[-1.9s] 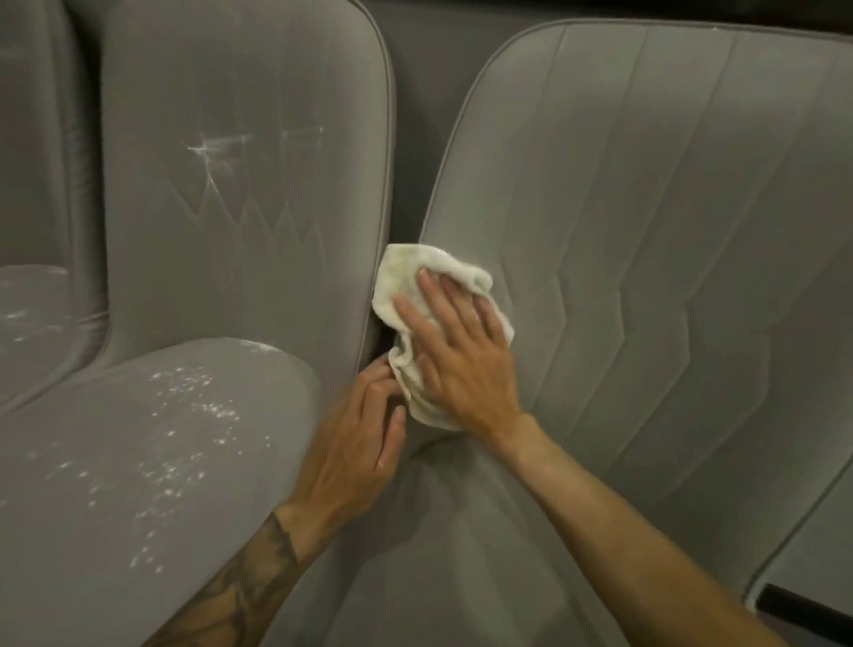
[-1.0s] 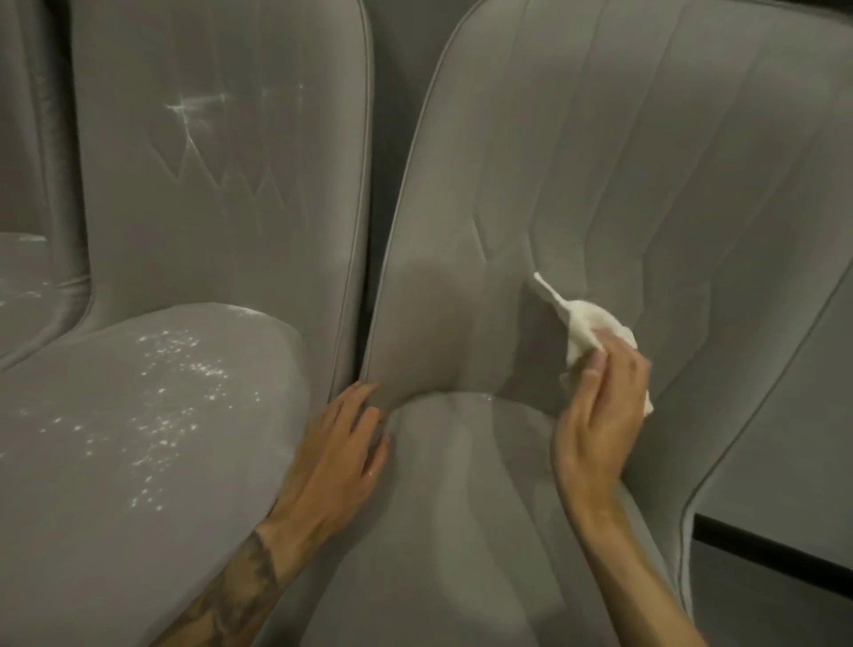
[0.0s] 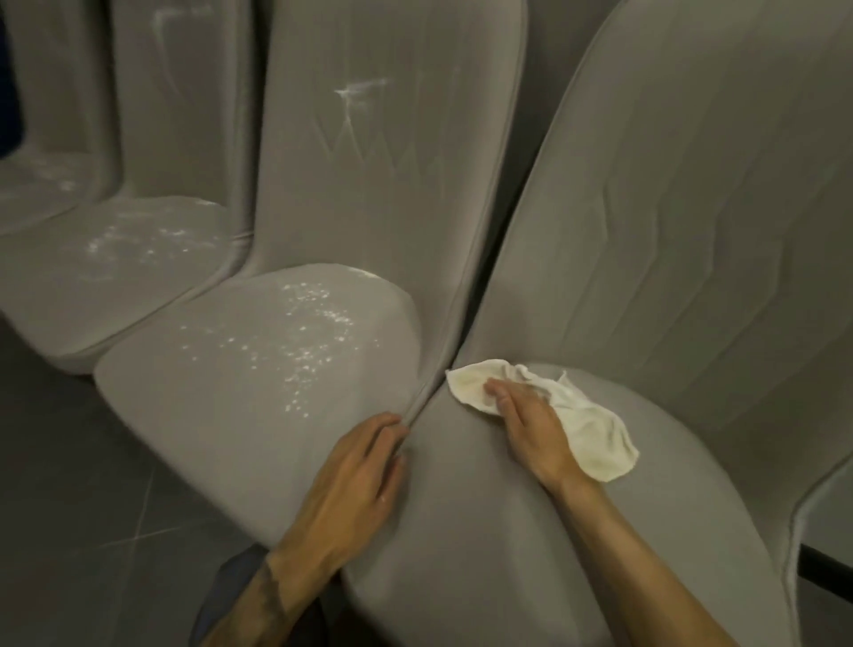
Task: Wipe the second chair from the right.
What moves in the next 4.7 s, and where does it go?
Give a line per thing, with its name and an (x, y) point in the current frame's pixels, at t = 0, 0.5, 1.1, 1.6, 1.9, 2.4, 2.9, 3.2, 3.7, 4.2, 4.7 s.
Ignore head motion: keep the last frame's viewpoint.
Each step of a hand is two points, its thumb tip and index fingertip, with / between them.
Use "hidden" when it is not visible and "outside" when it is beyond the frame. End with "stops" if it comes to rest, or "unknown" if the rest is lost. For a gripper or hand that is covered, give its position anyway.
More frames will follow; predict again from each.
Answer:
pale yellow cleaning cloth: (553, 411) (371, 418) (382, 380) (385, 340) (393, 347) (391, 340) (378, 334) (383, 346) (377, 356) (329, 394) (350, 361)
left hand: (401, 459)/(406, 432) (274, 453)/(278, 431) (218, 383)/(222, 381) (213, 363)/(221, 359) (211, 366)/(217, 362) (215, 366)/(218, 364) (216, 367)/(218, 359) (204, 359)/(211, 347) (182, 337)/(190, 330) (176, 335)/(182, 332) (175, 337)/(185, 334)
right hand: (505, 392)/(491, 386) (344, 342)/(355, 321) (339, 370)/(345, 337) (346, 326)/(349, 300) (364, 326)/(374, 301) (354, 324)/(371, 299) (347, 318)/(363, 294) (349, 330)/(362, 305) (356, 340)/(379, 316) (293, 373)/(323, 347) (317, 339)/(347, 320)

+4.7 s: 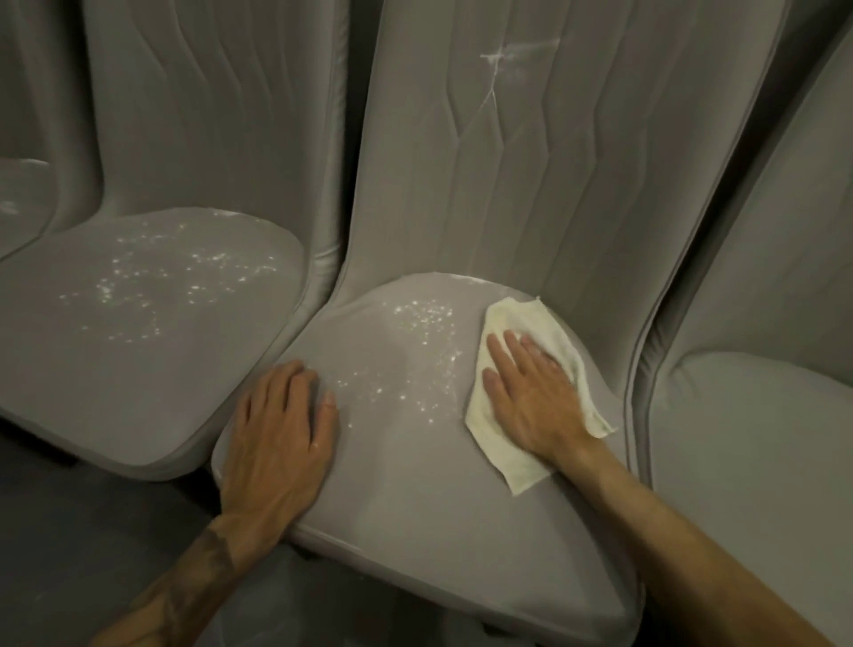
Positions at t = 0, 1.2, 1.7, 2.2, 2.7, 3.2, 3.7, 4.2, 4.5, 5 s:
pale yellow cleaning cloth: (532, 388) (471, 349) (456, 337) (462, 329) (434, 329) (391, 338) (323, 421) (348, 412) (465, 384) (401, 449)
left hand: (322, 402)/(311, 392) (322, 399)/(313, 389) (318, 398)/(311, 389) (307, 399)/(296, 379) (258, 374)/(240, 351) (240, 375)/(239, 350) stops
right hand: (491, 369)/(498, 339) (436, 334)/(446, 303) (425, 326)/(426, 295) (428, 322)/(427, 293) (400, 316)/(404, 286) (347, 337)/(351, 302) (270, 427)/(256, 384) (313, 405)/(296, 363) (415, 371)/(418, 335) (353, 441)/(354, 387)

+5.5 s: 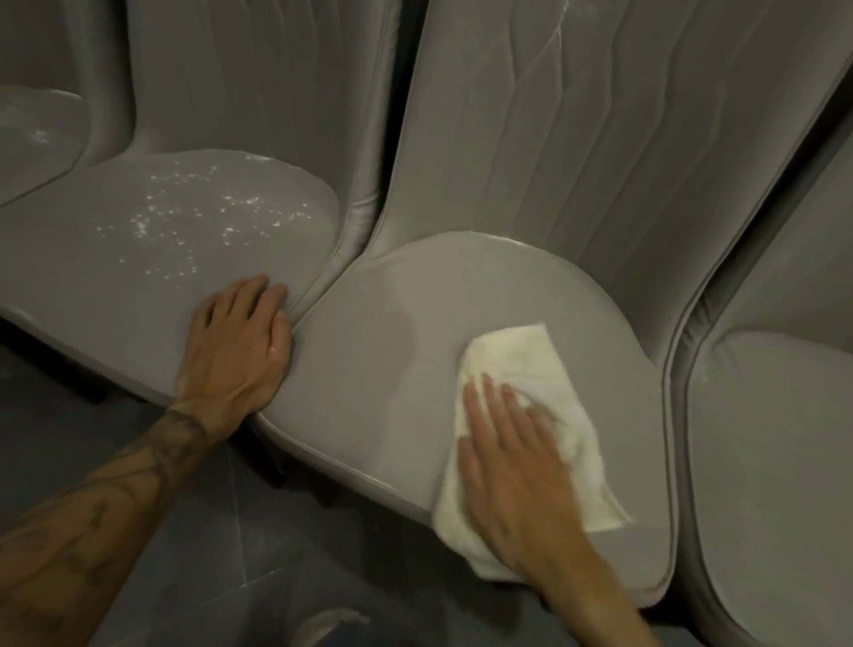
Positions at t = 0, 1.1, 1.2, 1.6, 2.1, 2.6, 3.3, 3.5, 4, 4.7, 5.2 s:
pale yellow cleaning cloth: (524, 447) (459, 445) (480, 462) (447, 436) (418, 425) (344, 384) (333, 379) (334, 362) (556, 323) (499, 283) (521, 283)
left hand: (279, 318)/(276, 293) (277, 319)/(276, 297) (278, 320)/(275, 297) (276, 320)/(274, 297) (279, 319)/(275, 297) (271, 312)/(274, 297) (244, 310)/(256, 303) (247, 315)/(256, 304) (300, 278)/(300, 280) (382, 258)/(380, 256) (382, 259)/(379, 252)
right hand: (468, 442)/(472, 389) (408, 476)/(402, 412) (435, 499)/(423, 430) (386, 461)/(387, 397) (357, 449)/(358, 385) (277, 388)/(288, 330) (264, 398)/(279, 339) (279, 352)/(291, 300) (535, 290)/(559, 272) (478, 246)/(490, 236) (503, 251)/(510, 234)

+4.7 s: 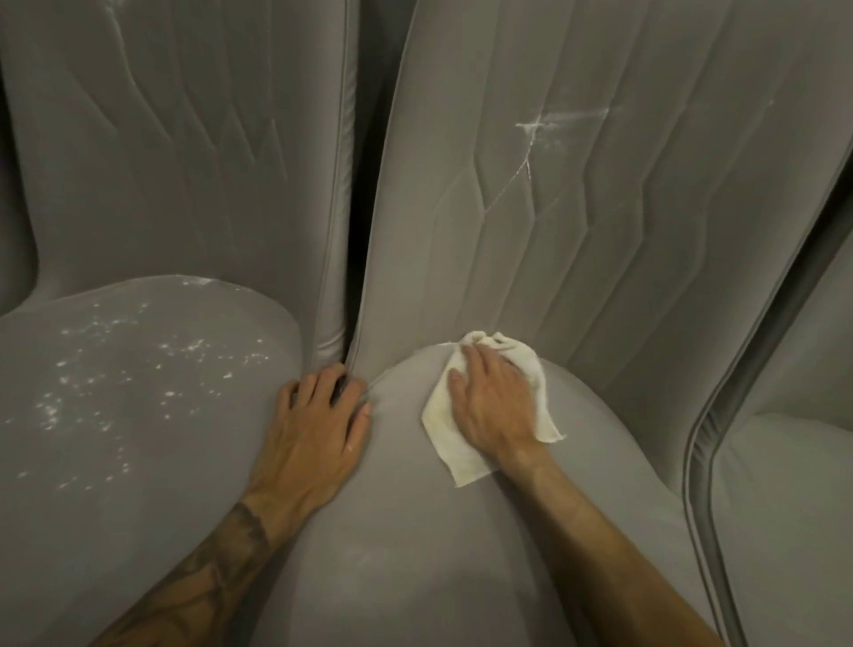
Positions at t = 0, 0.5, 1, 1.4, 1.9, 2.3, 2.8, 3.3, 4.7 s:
pale yellow cleaning cloth: (489, 404) (513, 401) (449, 403) (525, 403) (460, 402) (525, 401) (575, 421) (662, 265) (711, 115)
left hand: (359, 408)/(354, 397) (359, 408)/(353, 393) (358, 409)/(353, 392) (352, 408)/(351, 392) (353, 409)/(351, 393) (353, 408)/(353, 391) (354, 408)/(354, 393) (393, 291)/(382, 261) (426, 174)/(426, 103)
right hand: (462, 368)/(471, 348) (489, 368)/(491, 344) (414, 375)/(420, 355) (500, 372)/(506, 346) (424, 366)/(423, 354) (493, 363)/(495, 349) (557, 387)/(559, 371) (626, 243)/(673, 187) (635, 121)/(703, 44)

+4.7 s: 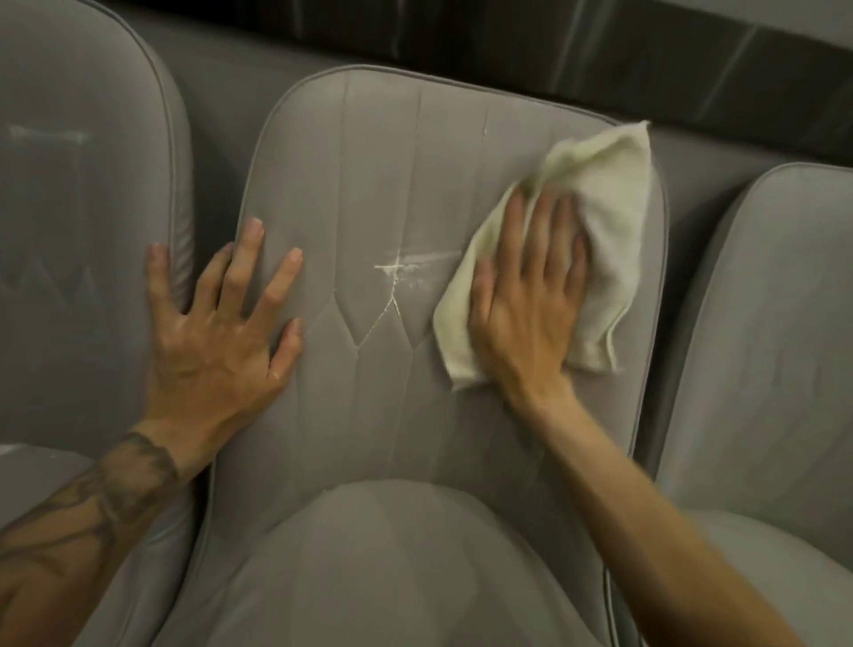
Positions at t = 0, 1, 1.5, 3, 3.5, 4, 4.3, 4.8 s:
pale yellow cleaning cloth: (553, 256) (488, 429) (490, 390) (466, 298) (456, 349) (429, 406) (476, 262) (491, 245)
right hand: (491, 259)/(533, 199) (451, 413)/(473, 363) (459, 368)/(495, 319) (422, 288)/(449, 233) (421, 342)/(441, 293) (397, 395)/(412, 345) (452, 240)/(484, 182) (435, 222)/(498, 172)

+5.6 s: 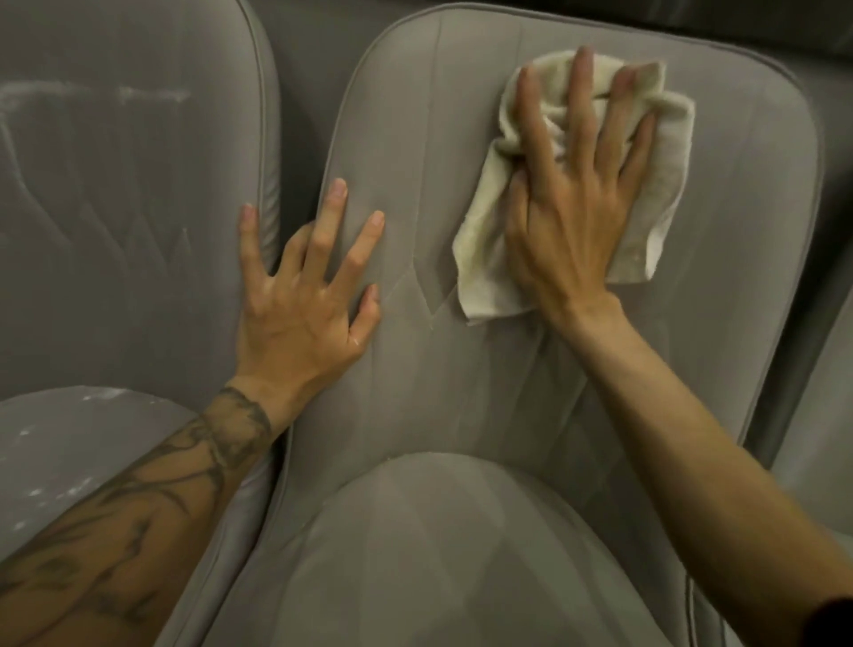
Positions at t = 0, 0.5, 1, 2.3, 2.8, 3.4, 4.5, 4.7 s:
pale yellow cleaning cloth: (573, 184) (539, 200) (527, 197) (516, 236) (570, 159) (440, 292) (367, 404) (420, 245)
left hand: (365, 281)/(361, 211) (365, 281)/(362, 211) (366, 281)/(364, 212) (367, 282)/(364, 212) (365, 281)/(363, 210) (360, 279)/(358, 213) (307, 303)/(298, 242) (308, 302)/(299, 240)
right hand: (527, 165)/(535, 82) (500, 174)/(510, 110) (482, 164)/(502, 96) (470, 224)/(472, 166) (526, 128)/(543, 62) (401, 285)/(406, 227) (348, 401)/(335, 348) (382, 230)/(393, 164)

